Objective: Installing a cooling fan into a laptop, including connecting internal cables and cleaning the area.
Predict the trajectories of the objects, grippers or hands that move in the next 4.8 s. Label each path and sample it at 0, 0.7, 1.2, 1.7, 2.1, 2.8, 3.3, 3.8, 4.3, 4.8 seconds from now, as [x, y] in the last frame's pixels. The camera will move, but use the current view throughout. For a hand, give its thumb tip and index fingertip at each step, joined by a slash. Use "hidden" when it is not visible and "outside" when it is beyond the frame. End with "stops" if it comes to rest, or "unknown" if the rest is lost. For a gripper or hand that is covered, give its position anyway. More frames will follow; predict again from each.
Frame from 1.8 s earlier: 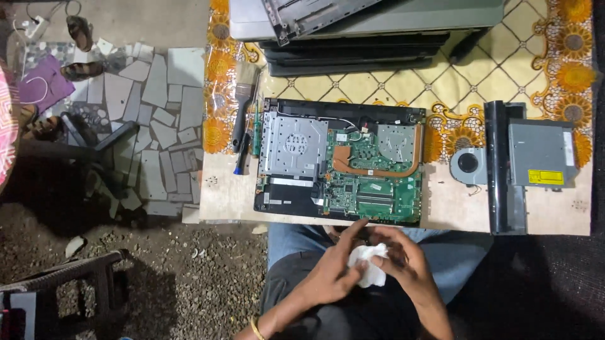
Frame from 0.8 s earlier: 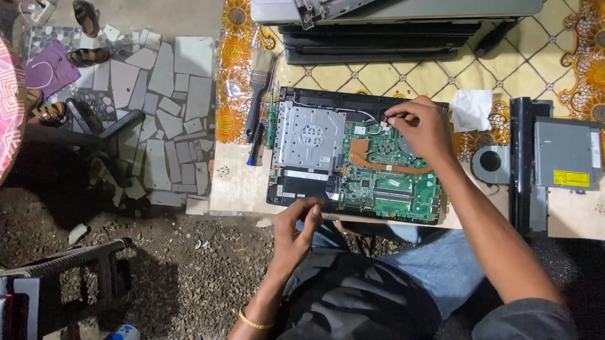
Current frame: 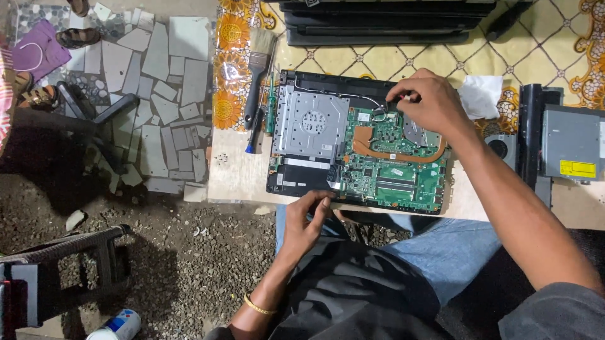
black internal cable with connector: [393, 105] [393, 106] [390, 108] [390, 106] [397, 111] [403, 119] [406, 124] [397, 114] [398, 117] [401, 113]
right hand: [405, 106]/[393, 104] [401, 103]/[396, 101] [388, 116]/[384, 109] [397, 107]/[394, 101] [411, 106]/[403, 102] [393, 120]/[410, 109] [409, 129]/[419, 121] [405, 116]/[403, 110] [404, 125]/[403, 114] [406, 119]/[411, 107]

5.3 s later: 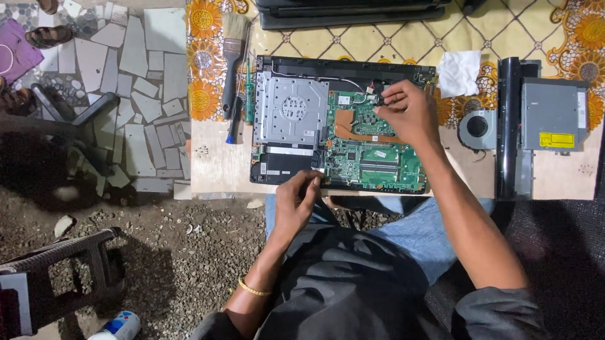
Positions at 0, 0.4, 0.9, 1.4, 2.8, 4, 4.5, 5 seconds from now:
right hand: [380, 109]/[385, 96] [387, 100]/[389, 91] [386, 97]/[386, 91] [381, 95]/[383, 90] [382, 97]/[383, 90] [384, 97]/[382, 91] [384, 97]/[384, 91] [378, 98]/[384, 92]

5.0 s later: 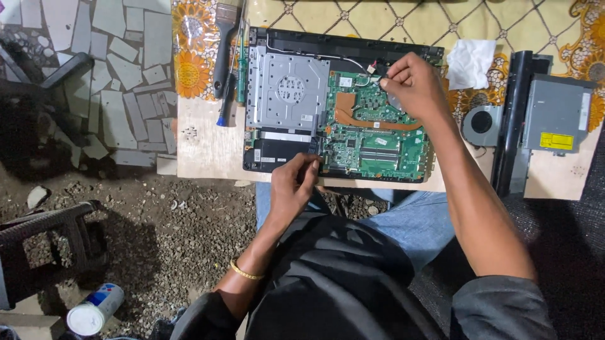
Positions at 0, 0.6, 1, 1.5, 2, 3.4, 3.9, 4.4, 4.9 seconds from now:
white internal cable with connector: [361, 66] [361, 66] [363, 63] [367, 67] [366, 68] [379, 74] [383, 76] stops
left hand: [315, 165]/[320, 161] [316, 167]/[322, 161] [316, 168]/[321, 160] [317, 168]/[321, 160] [317, 168]/[321, 159] [367, 72]/[377, 68] [367, 83]/[378, 72] [372, 71]/[373, 76] [375, 70]/[374, 73]
right hand: [386, 83]/[392, 77] [387, 70]/[390, 55] [376, 69]/[374, 62] [386, 73]/[380, 67] [389, 75]/[381, 72] [389, 83]/[390, 70] [384, 87]/[388, 71] [387, 83]/[387, 72] [388, 83]/[388, 75]

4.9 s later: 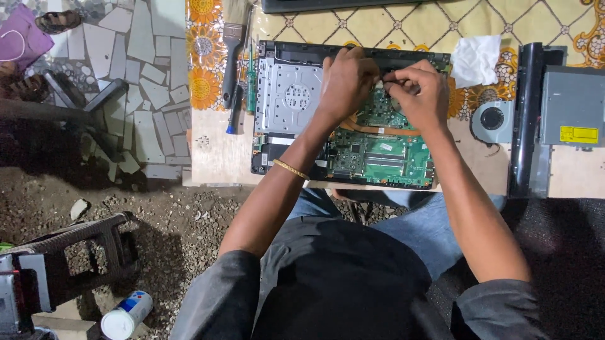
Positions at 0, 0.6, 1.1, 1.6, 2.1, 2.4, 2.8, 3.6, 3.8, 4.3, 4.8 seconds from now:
white internal cable with connector: [379, 84] [380, 82] [380, 82] [379, 85] [378, 89] [362, 86] stops
left hand: [373, 75]/[374, 78] [372, 82]/[375, 82] [373, 89]/[377, 83] [376, 89]/[376, 84] [372, 88]/[373, 86] [305, 118]/[310, 107] [227, 185]/[230, 173] [255, 153]/[255, 148] stops
right hand: [388, 87]/[388, 79] [387, 87]/[390, 76] [388, 83]/[388, 74] [383, 87]/[387, 79] [382, 87]/[387, 80] [408, 92]/[418, 77] [459, 163]/[459, 159] [430, 168]/[442, 157] [434, 166]/[443, 159] [436, 164]/[442, 158] [437, 162]/[442, 157]

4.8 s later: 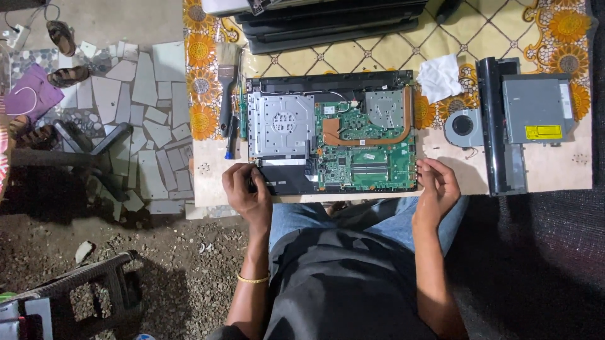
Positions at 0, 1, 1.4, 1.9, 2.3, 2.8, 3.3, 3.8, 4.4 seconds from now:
white crumpled tissue: [440, 77] [450, 70] [450, 83] [455, 77] stops
grey laptop cooling fan: [463, 127] [463, 127] [463, 127] [463, 127] [463, 127] [463, 127] [470, 125] [463, 113] [411, 94]
left hand: [252, 170]/[254, 166] [255, 170]/[253, 165] [254, 167]/[256, 165] [252, 170]/[253, 167] [341, 331]/[344, 331] [320, 320]/[349, 326] [324, 312]/[363, 318] [327, 256]/[337, 259] [319, 216]/[329, 215]
right hand: [423, 164]/[427, 159] [450, 80]/[451, 72] [435, 112]/[450, 91] [446, 165]/[449, 162] [435, 169]/[437, 166] [437, 165]/[440, 163] [456, 142]/[468, 111] [453, 139]/[465, 83] [399, 115]/[416, 67]

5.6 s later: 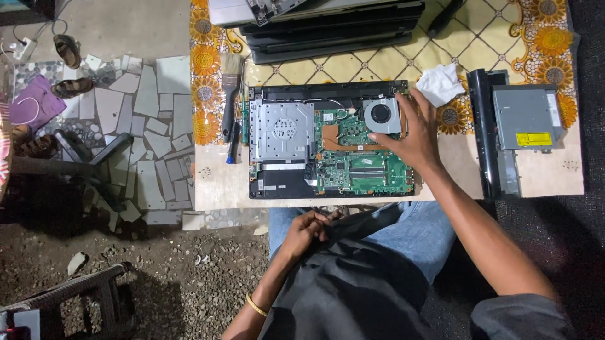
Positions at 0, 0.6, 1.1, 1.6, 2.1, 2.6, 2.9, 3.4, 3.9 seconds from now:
right hand: [370, 134]/[394, 94] [370, 136]/[396, 102] [370, 137]/[394, 100] [372, 129]/[392, 95] [377, 112]/[393, 92] [381, 111]/[394, 93] [391, 132]/[395, 127] [392, 137]/[392, 135] [393, 139]/[391, 138]

